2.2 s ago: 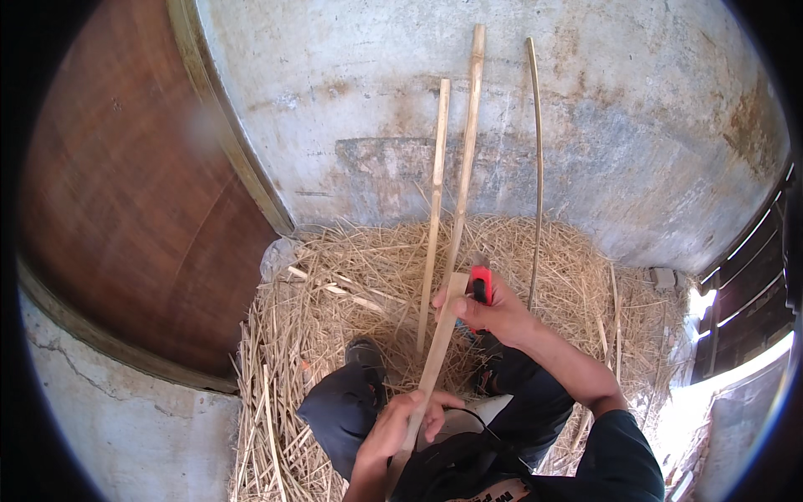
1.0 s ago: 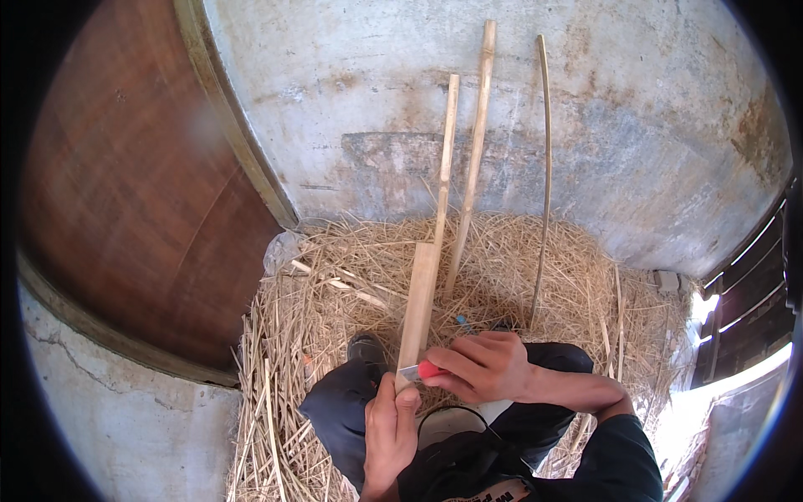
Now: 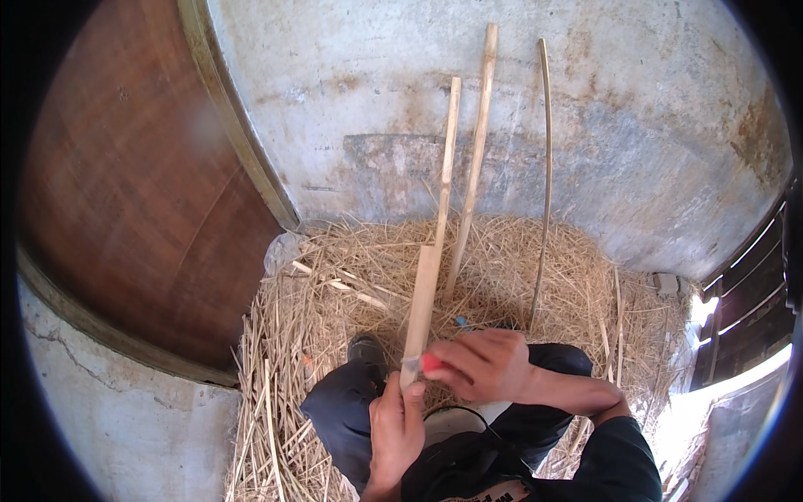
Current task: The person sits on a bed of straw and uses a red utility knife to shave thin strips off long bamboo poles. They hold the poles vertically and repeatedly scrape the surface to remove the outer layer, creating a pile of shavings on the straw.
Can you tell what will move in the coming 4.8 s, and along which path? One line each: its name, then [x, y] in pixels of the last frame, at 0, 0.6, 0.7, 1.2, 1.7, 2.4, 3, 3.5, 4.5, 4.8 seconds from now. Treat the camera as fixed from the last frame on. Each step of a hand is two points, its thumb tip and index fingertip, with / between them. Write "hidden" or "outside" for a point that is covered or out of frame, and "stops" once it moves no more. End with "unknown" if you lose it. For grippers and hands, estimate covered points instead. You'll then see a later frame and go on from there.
red utility knife: [429, 363] [470, 253] [504, 215] [484, 252] [473, 285] [431, 372] [434, 355] [432, 351] [438, 369] [437, 375]
wide flat bamboo strip: [418, 324] [420, 368] [424, 384] [407, 347] [425, 373] [429, 305] [429, 302] [427, 301] [436, 313] [442, 308]
left hand: [419, 382]/[415, 389] [411, 414]/[414, 420] [409, 427]/[415, 423] [388, 396]/[394, 428] [416, 421]/[426, 415] [413, 395]/[418, 387] [413, 393]/[410, 402] [407, 398]/[407, 407] [410, 406]/[407, 415] [417, 404]/[412, 410]
right hand: [429, 371]/[439, 350] [465, 267]/[472, 250] [487, 228]/[491, 219] [463, 273]/[452, 266] [436, 308]/[433, 307] [432, 384]/[438, 356] [431, 373]/[440, 349] [432, 363]/[441, 339] [437, 380]/[444, 357] [435, 388]/[443, 362]

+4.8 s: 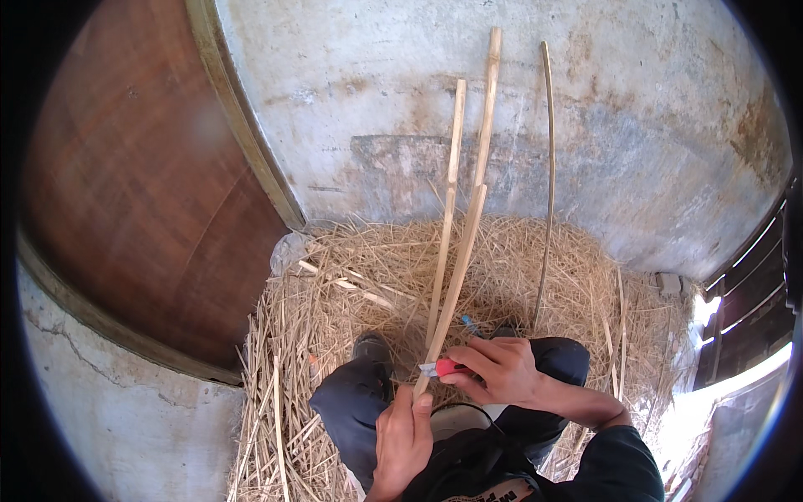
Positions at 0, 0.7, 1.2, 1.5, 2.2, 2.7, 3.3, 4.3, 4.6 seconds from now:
red utility knife: [445, 366] [448, 355] [447, 356] [549, 241] [451, 371] [455, 359] [475, 322] [461, 360] [464, 355]
wide flat bamboo strip: [450, 301] [445, 303] [445, 305] [427, 329] [459, 299] [456, 300] [458, 311] stops
left hand: [425, 395]/[420, 403] [423, 395]/[419, 405] [419, 404]/[418, 413] [409, 422]/[409, 425] [431, 398]/[424, 396] [429, 396]/[423, 397] [431, 406]/[424, 408] [439, 395]/[427, 393] [437, 398]/[426, 399]
right hand: [444, 379]/[452, 353] [447, 367]/[456, 342] [465, 336]/[473, 315] [539, 248]/[540, 239] [449, 381]/[457, 353] [452, 370]/[460, 345] [483, 317]/[490, 298] [456, 374]/[465, 347] [458, 368]/[470, 342]

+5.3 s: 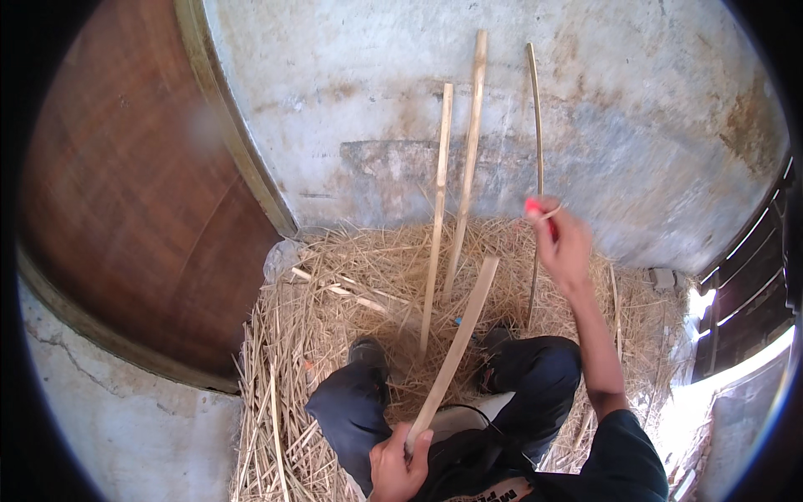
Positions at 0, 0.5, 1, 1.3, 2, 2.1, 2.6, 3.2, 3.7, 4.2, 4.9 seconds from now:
red utility knife: [536, 208] [508, 247] [504, 278] [501, 278] [498, 237] [490, 247] [493, 266] [470, 346] [464, 349] [457, 350] [459, 341]
wide flat bamboo strip: [457, 351] [411, 319] [407, 334] [417, 334] [425, 310] [430, 309] [445, 310] [447, 304] [452, 304] [447, 304] [447, 312]
left hand: [424, 430]/[420, 430] [395, 403]/[410, 411] [392, 387]/[425, 397] [396, 388]/[432, 398] [419, 396]/[427, 389] [424, 395]/[429, 388] [438, 401]/[430, 382] [432, 401]/[423, 387] [431, 402]/[420, 386] [431, 402]/[417, 390] [428, 405]/[419, 393]
right hand: [528, 214]/[526, 214] [511, 261]/[517, 254] [499, 289]/[503, 282] [496, 291]/[501, 284] [478, 237]/[456, 242] [464, 261]/[444, 254] [456, 294]/[442, 277] [464, 360]/[468, 333] [456, 365]/[468, 336] [453, 366]/[464, 336] [455, 352]/[466, 328]

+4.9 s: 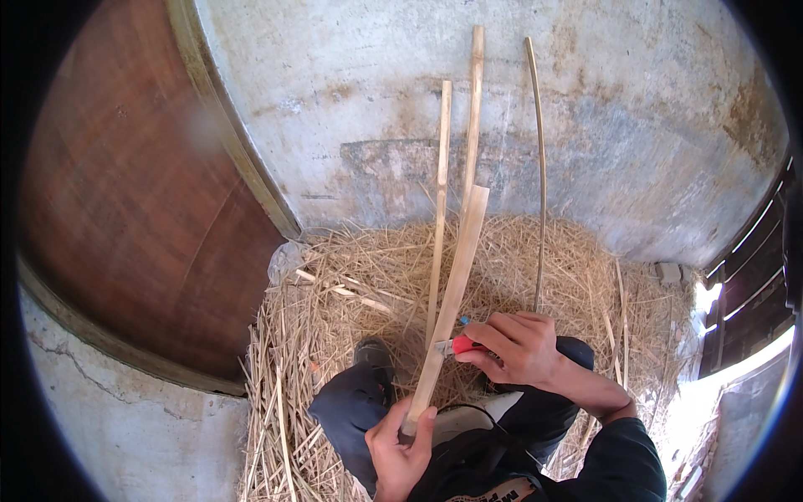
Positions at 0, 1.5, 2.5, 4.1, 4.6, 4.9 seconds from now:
red utility knife: [462, 344] [508, 299] [454, 376] [452, 368] [560, 228] [514, 309]
wide flat bamboo strip: [449, 314] [467, 309] [452, 282] [448, 288] [487, 335] [445, 304]
left hand: [431, 408]/[422, 396] [442, 398]/[435, 384] [426, 400]/[426, 409] [420, 414]/[426, 430] [434, 437]/[433, 455] [418, 424]/[417, 440]
right hand: [458, 355]/[469, 331] [466, 323]/[462, 311] [453, 387]/[454, 360] [453, 374]/[455, 353] [531, 258]/[535, 242] [504, 317]/[509, 299]

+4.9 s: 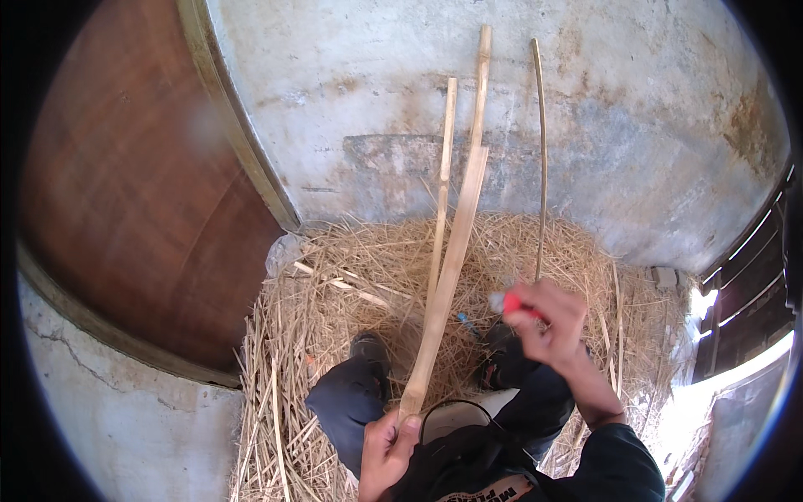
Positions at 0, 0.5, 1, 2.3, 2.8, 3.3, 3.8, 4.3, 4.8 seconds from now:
red utility knife: [512, 302] [457, 370] [454, 364] [520, 285] [454, 361] [455, 366] [451, 358] [555, 227] [459, 350]
wide flat bamboo strip: [443, 297] [459, 285] [455, 286] [433, 311] [457, 289] [456, 286] [448, 288] [432, 327] [437, 275]
left hand: [415, 417]/[413, 434] [428, 409]/[428, 412] [428, 405]/[424, 404] [411, 416]/[409, 426] [427, 400]/[420, 397] [429, 399]/[424, 395] [424, 403]/[424, 408] [410, 427]/[411, 439] [412, 390]/[421, 404]
right hand: [502, 311]/[508, 292] [454, 379]/[460, 354] [452, 374]/[458, 347] [507, 291]/[514, 273] [451, 375]/[456, 348] [451, 377]/[459, 351] [450, 366]/[456, 342] [544, 229]/[547, 218] [454, 363]/[456, 335]

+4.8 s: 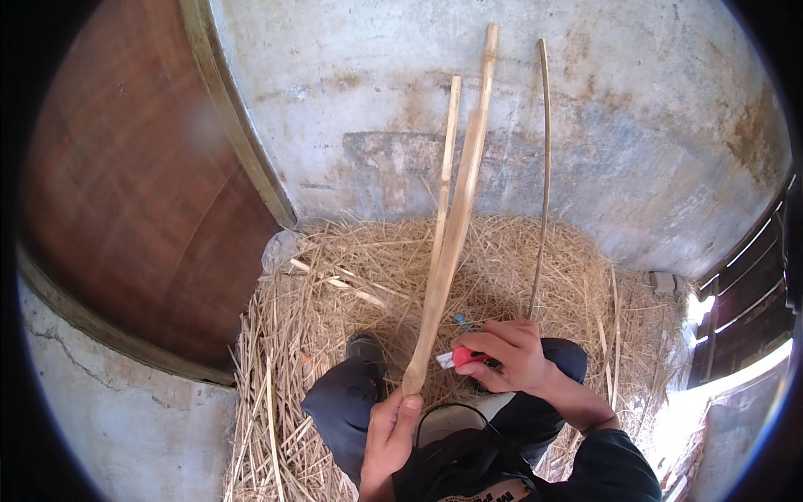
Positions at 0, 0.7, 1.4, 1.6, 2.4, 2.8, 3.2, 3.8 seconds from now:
red utility knife: [462, 356] [451, 359] [454, 353] [543, 237] [562, 269] [504, 306] [524, 300] [585, 284]
wide flat bamboo strip: [442, 279] [458, 283] [454, 287] [477, 326] [373, 278] [358, 349] [379, 168] [549, 156]
left hand: [413, 395]/[421, 408] [423, 397]/[428, 387] [418, 404]/[423, 423] [427, 426]/[429, 442] [335, 383]/[326, 402] [373, 359]/[350, 323] [402, 247]/[388, 212] [527, 412]/[520, 399]
right hand: [456, 369]/[460, 341] [449, 373]/[455, 344] [452, 360]/[460, 337] [523, 260]/[529, 247] [540, 279]/[549, 258] [492, 318]/[494, 289] [491, 303]/[498, 291] [547, 277]/[550, 267]

